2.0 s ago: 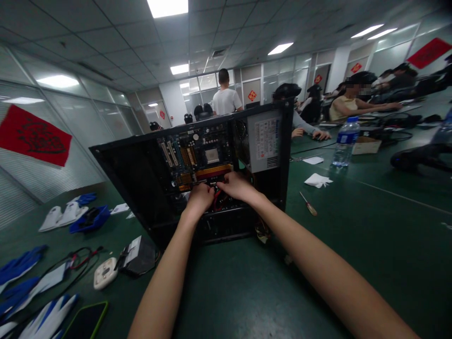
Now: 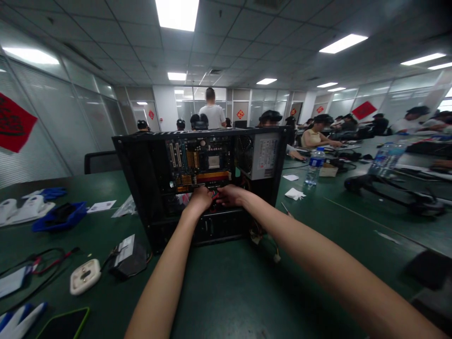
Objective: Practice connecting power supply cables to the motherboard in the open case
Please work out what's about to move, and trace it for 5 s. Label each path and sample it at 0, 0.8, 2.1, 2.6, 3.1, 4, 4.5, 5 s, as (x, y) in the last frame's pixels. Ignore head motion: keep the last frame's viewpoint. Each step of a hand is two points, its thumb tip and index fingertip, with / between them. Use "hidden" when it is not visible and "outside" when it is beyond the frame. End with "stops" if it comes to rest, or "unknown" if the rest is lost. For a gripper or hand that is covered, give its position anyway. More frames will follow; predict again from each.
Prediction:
left hand: (211, 193)/(211, 197) (211, 191)/(210, 195) (211, 190)/(209, 194) (211, 190)/(210, 195) (213, 191)/(210, 195) (212, 190)/(210, 196) (218, 192)/(213, 200) (220, 190)/(213, 201)
right hand: (218, 189)/(217, 193) (219, 190)/(218, 193) (219, 189)/(218, 191) (218, 188)/(217, 191) (216, 187)/(216, 191) (222, 191)/(222, 194) (217, 203)/(212, 207) (216, 205)/(211, 206)

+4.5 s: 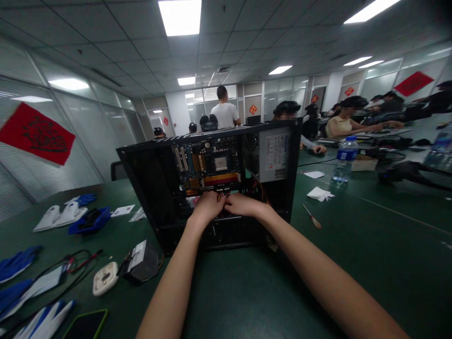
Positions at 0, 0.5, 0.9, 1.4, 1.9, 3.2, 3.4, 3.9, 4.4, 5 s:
black motherboard power connector with multicolored wires: (222, 195) (222, 194) (226, 196) (227, 198) (225, 202) (237, 175) (237, 174) (238, 174) (238, 174) (236, 177)
left hand: (226, 195)/(222, 204) (228, 193)/(222, 205) (227, 194)/(218, 202) (240, 212)/(223, 223) (230, 223)/(221, 225) (233, 181)/(231, 196) (232, 177)/(228, 194) (226, 177)/(225, 192) (226, 181)/(209, 176) (231, 183)/(220, 178)
right hand: (226, 207)/(221, 211) (225, 209)/(220, 210) (228, 210)/(230, 211) (228, 201)/(232, 205) (219, 184)/(222, 194) (226, 191)/(223, 192) (245, 172)/(233, 173) (236, 171)/(238, 180) (238, 169)/(235, 178) (235, 175)/(227, 175)

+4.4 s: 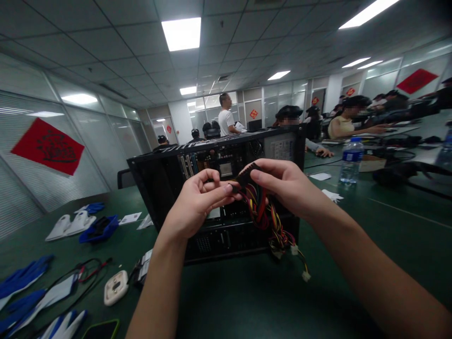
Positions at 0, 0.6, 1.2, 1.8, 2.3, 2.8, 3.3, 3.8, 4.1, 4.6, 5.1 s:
black motherboard power connector with multicolored wires: (247, 180) (245, 183) (246, 181) (252, 174) (252, 177) (254, 177) (273, 185) (304, 200) (309, 202) (241, 176) (231, 194)
left hand: (236, 187)/(218, 182) (241, 189)/(229, 184) (245, 189)/(237, 172) (245, 174)/(244, 175) (247, 176)/(250, 178) (247, 179)/(254, 186) (268, 193)/(276, 194) (291, 214)/(306, 202) (292, 214)/(307, 202) (242, 190)/(244, 182) (226, 193)/(231, 199)
right hand: (248, 175)/(244, 183) (245, 181)/(236, 181) (245, 179)/(233, 176) (254, 167)/(252, 173) (255, 170)/(254, 177) (258, 172)/(257, 179) (276, 195)/(263, 184) (307, 213)/(283, 202) (313, 221)/(284, 204) (237, 180)/(241, 180) (233, 181)/(234, 184)

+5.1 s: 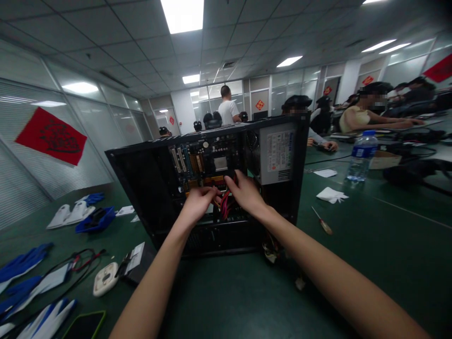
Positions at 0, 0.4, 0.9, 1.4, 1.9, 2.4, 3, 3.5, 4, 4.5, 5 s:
black motherboard power connector with multicolored wires: (223, 191) (223, 199) (222, 197) (222, 197) (223, 198) (223, 198) (224, 198) (224, 198) (223, 200) (225, 199) (225, 197)
left hand: (218, 190)/(223, 197) (219, 201)/(219, 210) (217, 198)/(217, 204) (218, 199)/(216, 204) (219, 200)/(218, 204) (219, 200)/(218, 204) (219, 198)/(219, 203) (220, 197)/(220, 201) (220, 199)/(220, 208) (221, 198)/(221, 204) (218, 195)/(218, 199)
right hand: (226, 178)/(227, 180) (223, 193)/(231, 199) (224, 192)/(231, 200) (223, 192)/(231, 200) (224, 193)/(231, 198) (223, 194)/(230, 199) (224, 192)/(230, 199) (224, 193)/(230, 199) (227, 192)/(226, 197) stops

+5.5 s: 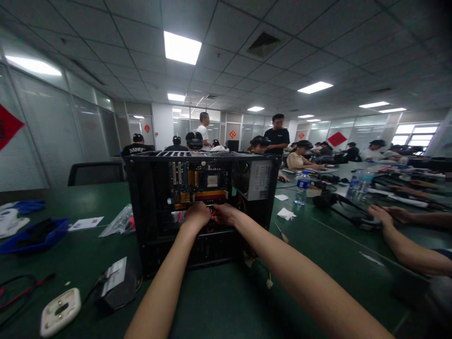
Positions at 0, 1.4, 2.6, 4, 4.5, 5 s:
right hand: (214, 206)/(212, 208) (214, 204)/(213, 206) (210, 248)/(219, 236) (208, 231)/(208, 235) (208, 228)/(207, 233) (212, 229)/(209, 236)

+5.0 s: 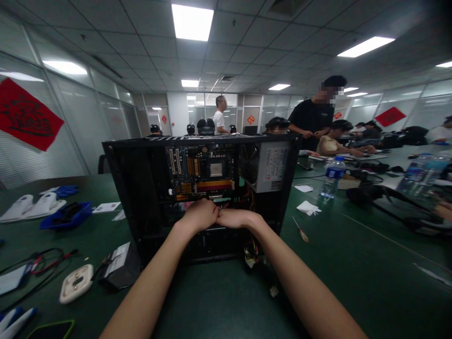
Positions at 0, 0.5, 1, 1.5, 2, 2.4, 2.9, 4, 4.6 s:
black motherboard power connector with multicolored wires: (218, 209) (219, 211) (216, 202) (199, 188) (195, 191) (200, 190) (203, 189) (222, 174) (224, 172)
left hand: (218, 208)/(213, 216) (219, 208)/(214, 216) (216, 200)/(215, 208) (204, 179)/(203, 190) (205, 178)/(200, 192) (208, 176)/(206, 192) (210, 172)/(208, 188) (219, 171)/(212, 174) (219, 172)/(217, 169)
right hand: (215, 220)/(212, 227) (228, 227)/(229, 228) (216, 206)/(217, 214) (225, 169)/(228, 183) (208, 198)/(212, 208) (207, 200)/(203, 200) (194, 214)/(201, 189) (220, 175)/(224, 186) (223, 171)/(223, 182)

